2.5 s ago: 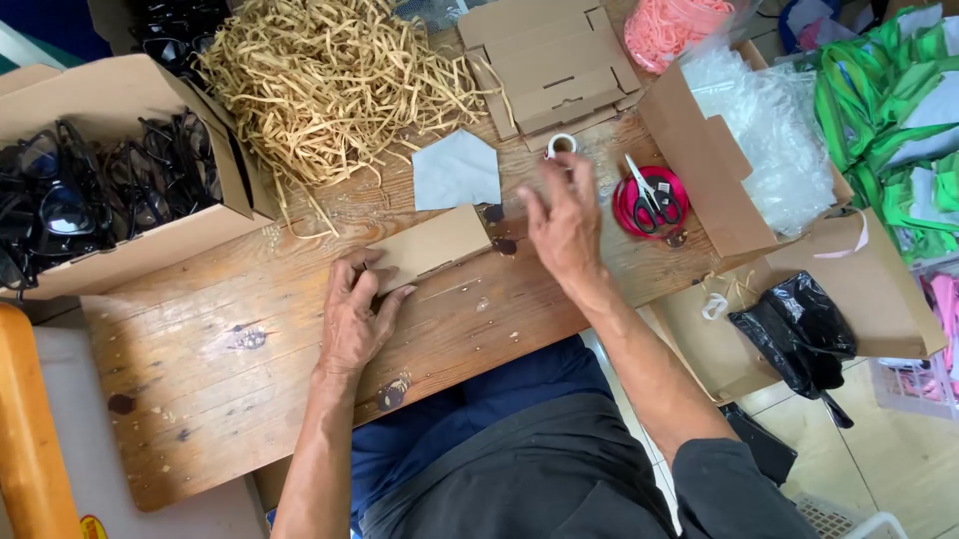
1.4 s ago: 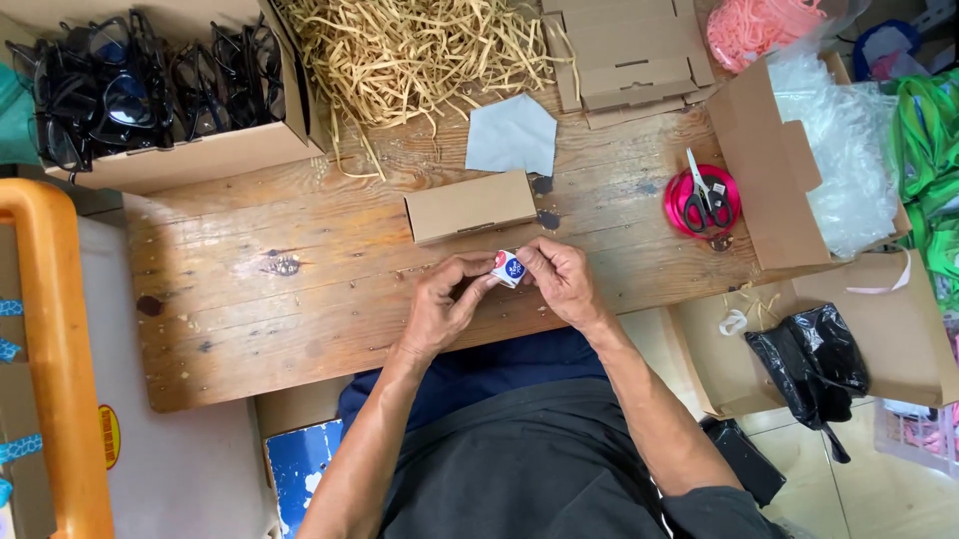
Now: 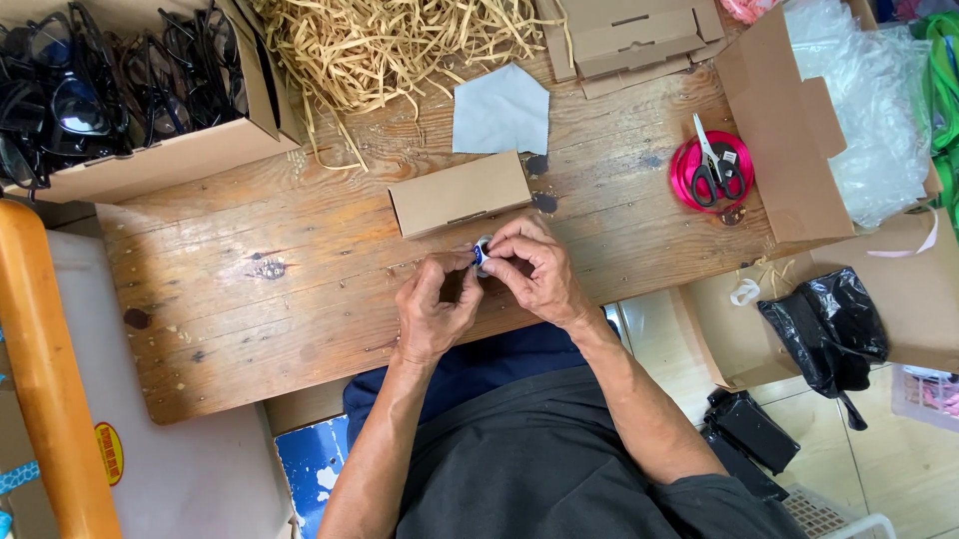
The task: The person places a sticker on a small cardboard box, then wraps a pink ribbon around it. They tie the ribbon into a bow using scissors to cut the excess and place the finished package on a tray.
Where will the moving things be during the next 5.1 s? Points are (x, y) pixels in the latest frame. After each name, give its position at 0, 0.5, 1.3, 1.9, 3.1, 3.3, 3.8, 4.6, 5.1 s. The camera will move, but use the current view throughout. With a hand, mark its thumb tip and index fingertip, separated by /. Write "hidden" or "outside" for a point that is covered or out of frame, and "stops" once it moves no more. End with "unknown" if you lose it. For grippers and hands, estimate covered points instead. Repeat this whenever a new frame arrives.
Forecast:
white sticker roll: (482, 255) (482, 255) (481, 257) (482, 263) (630, 153) stops
round blue sticker: (477, 255) (476, 255) (477, 257) (467, 265) (498, 269) (498, 265) (493, 278) (438, 214) (428, 217)
left hand: (471, 266)/(470, 264) (471, 268)/(474, 273) (473, 270)/(472, 276) (463, 266)/(460, 270) (486, 285)/(492, 292) (482, 276)/(486, 283) (484, 277)/(463, 252) (429, 234)/(418, 224) (427, 237)/(410, 226)
right hand: (482, 260)/(488, 262) (482, 260)/(484, 262) (485, 258)/(487, 268) (493, 261)/(492, 265) (504, 264)/(508, 257) (504, 262)/(507, 250) (502, 273)/(504, 260) (445, 207)/(446, 188) (435, 211)/(434, 197)

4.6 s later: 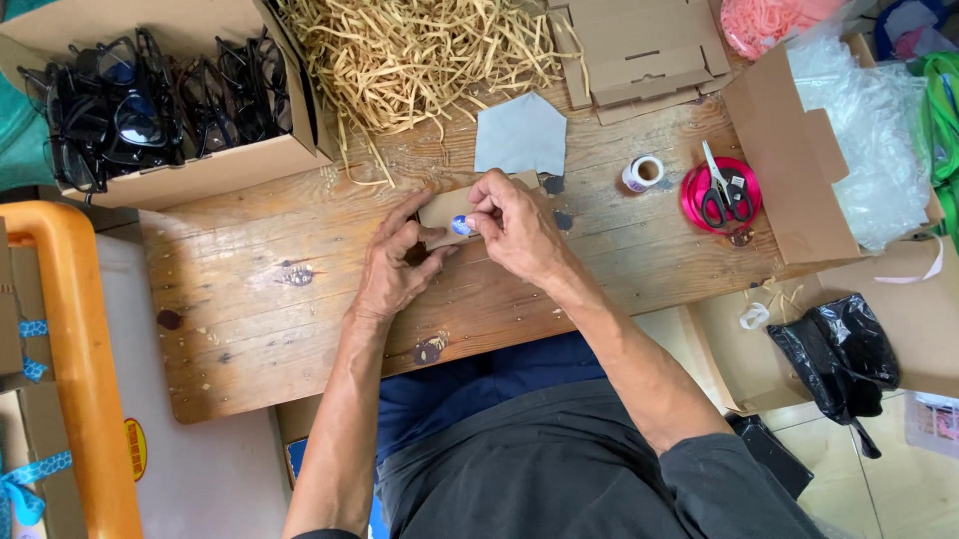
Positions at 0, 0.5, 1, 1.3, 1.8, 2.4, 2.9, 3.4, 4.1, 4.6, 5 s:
light grey cloth: (521, 136) (521, 136) (521, 136) (521, 136) (521, 136) (521, 136) (521, 136) (521, 136) (512, 141) (575, 140) (575, 140)
left hand: (453, 244)/(443, 234) (450, 247)/(435, 237) (450, 246)/(436, 230) (451, 248)/(440, 233) (450, 246)/(442, 236) (454, 249)/(422, 230) (457, 250)/(421, 229) (460, 245)/(436, 222) (468, 254)/(439, 229) stops
right hand: (469, 219)/(471, 201) (458, 223)/(458, 210) (459, 223)/(460, 211) (460, 224)/(459, 212) (473, 211)/(487, 208) (453, 208)/(472, 190) (469, 213)/(474, 182) (441, 276)/(461, 210) (527, 207)/(515, 163) (514, 232)/(526, 193) (515, 223)/(513, 214)

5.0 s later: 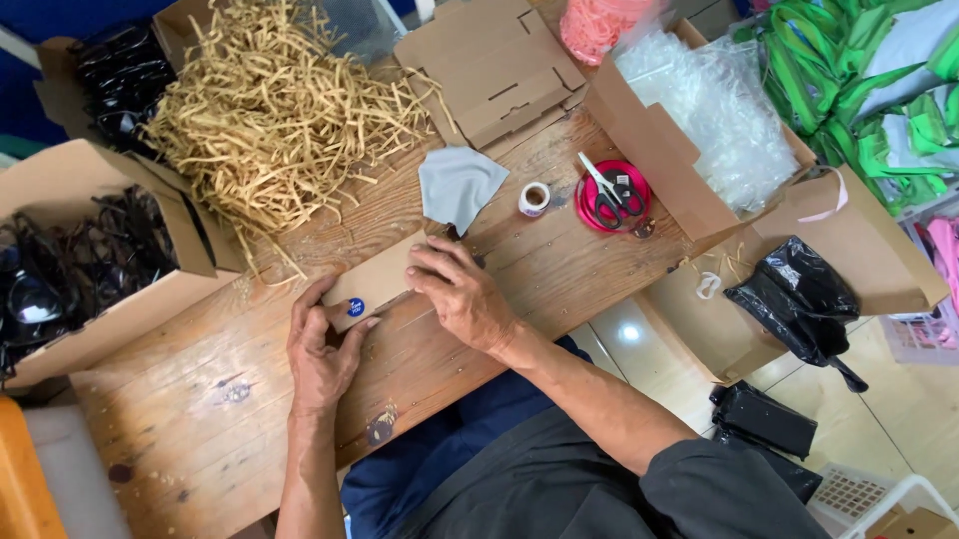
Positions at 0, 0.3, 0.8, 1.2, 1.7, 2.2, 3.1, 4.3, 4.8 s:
black-handled scissors: (608, 192) (608, 192) (608, 192) (608, 192) (608, 192) (610, 191) (531, 188) stops
pink ribbon spool: (611, 198) (611, 198) (611, 198) (611, 198) (611, 198) (611, 198) (610, 195) (533, 293) (546, 279)
pink ribbon strand: hidden hidden hidden hidden hidden hidden hidden (481, 304) (437, 303)
left hand: (375, 319)/(347, 308) (375, 319)/(342, 308) (368, 319)/(325, 299) (366, 319)/(337, 301) (372, 323)/(344, 306) (377, 323)/(338, 308) (375, 325)/(335, 309) (436, 338)/(415, 335) (419, 317)/(418, 319)
right hand: (411, 284)/(407, 276) (413, 295)/(414, 280) (399, 299)/(406, 274) (403, 293)/(402, 262) (409, 294)/(406, 270) (591, 215)/(615, 205) (582, 216)/(595, 197) (516, 264)/(506, 263) (484, 303)/(480, 303)

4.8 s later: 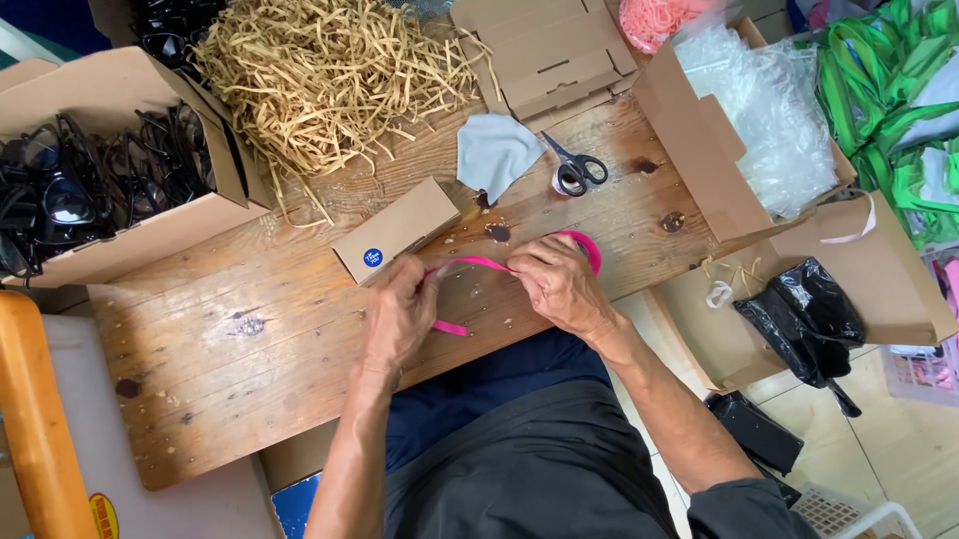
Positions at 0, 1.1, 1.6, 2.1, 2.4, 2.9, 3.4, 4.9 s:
small brown cardboard box: (396, 231) (433, 269) (431, 312) (431, 311) (436, 271) (425, 252) (423, 256) (410, 267)
round blue sticker: (373, 258) (449, 300) (455, 342) (458, 340) (458, 305) (447, 281) (446, 284) (436, 287)
pink ribbon strand: (465, 262) (449, 206) (430, 228) (426, 229) (380, 227) (379, 235) (372, 261) (474, 236)
left hand: (444, 272)/(444, 275) (407, 204)/(402, 212) (403, 225)/(394, 218) (402, 227)/(392, 218) (398, 229)/(390, 219) (356, 244)/(358, 231) (325, 279)/(342, 270) (437, 237)/(446, 250)
right hand: (510, 268)/(506, 268) (428, 353)/(428, 295) (435, 417)/(436, 320) (454, 389)/(391, 271) (446, 345)/(408, 231) (431, 327)/(409, 216) (428, 328)/(405, 214) (557, 235)/(553, 220)

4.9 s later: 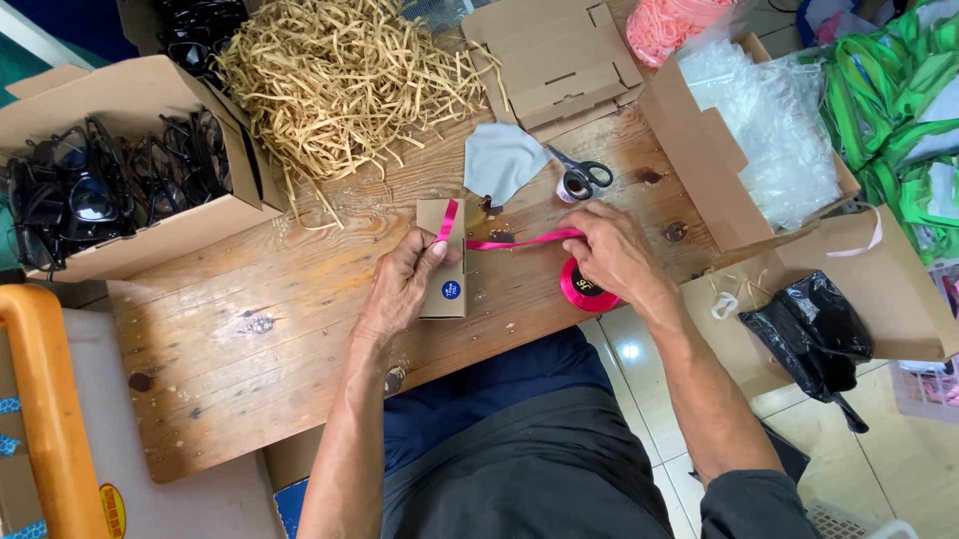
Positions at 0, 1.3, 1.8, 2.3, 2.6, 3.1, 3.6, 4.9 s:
small brown cardboard box: (442, 259) (442, 259) (442, 259) (406, 275) (426, 272) (424, 269) (443, 261) (443, 261)
pink ribbon strand: (482, 244) (477, 250) (369, 282) (360, 282) (364, 283) (350, 276) (345, 273) (384, 255)
left hand: (446, 245)/(455, 257) (402, 251)/(412, 264) (279, 260)/(292, 265) (281, 280)/(289, 287) (280, 276)/(279, 285) (254, 266)/(268, 250) (276, 254)/(254, 260) (362, 218)/(354, 218)
right hand: (564, 245)/(560, 230) (516, 264)/(513, 261) (494, 266)/(484, 254) (432, 343)/(413, 271) (445, 338)/(427, 267) (454, 306)/(443, 257) (480, 265)/(465, 240) (482, 244)/(457, 227)

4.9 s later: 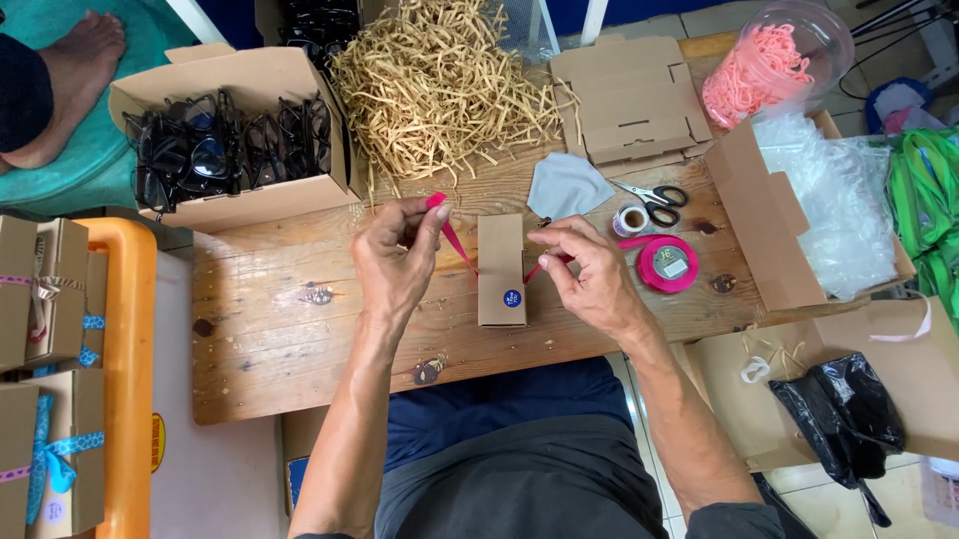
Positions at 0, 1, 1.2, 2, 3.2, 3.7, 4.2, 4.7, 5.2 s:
small brown cardboard box: (502, 271) (502, 271) (502, 271) (506, 268) (527, 288) (510, 279) (511, 275) stops
round blue sticker: (512, 298) hidden hidden (492, 296) (528, 316) (513, 303) (510, 299) (508, 299) (517, 288)
pink ribbon strand: (457, 247) (576, 242) (586, 248) (554, 262) (526, 228) (490, 240) (480, 235) stops
left hand: (445, 211)/(438, 209) (566, 247)/(550, 248) (570, 247)/(555, 247) (519, 296)/(517, 233) (495, 238)/(500, 242) (491, 208)/(497, 213) (476, 196)/(485, 204) (494, 196)/(498, 202) (494, 199)/(500, 204)
right hand: (545, 254)/(527, 234) (607, 227)/(598, 203) (618, 237)/(604, 219) (585, 275)/(592, 279) (562, 222)/(553, 197) (550, 218)/(537, 182) (534, 207)/(523, 184) (529, 204)/(520, 169) (550, 197)/(524, 166)

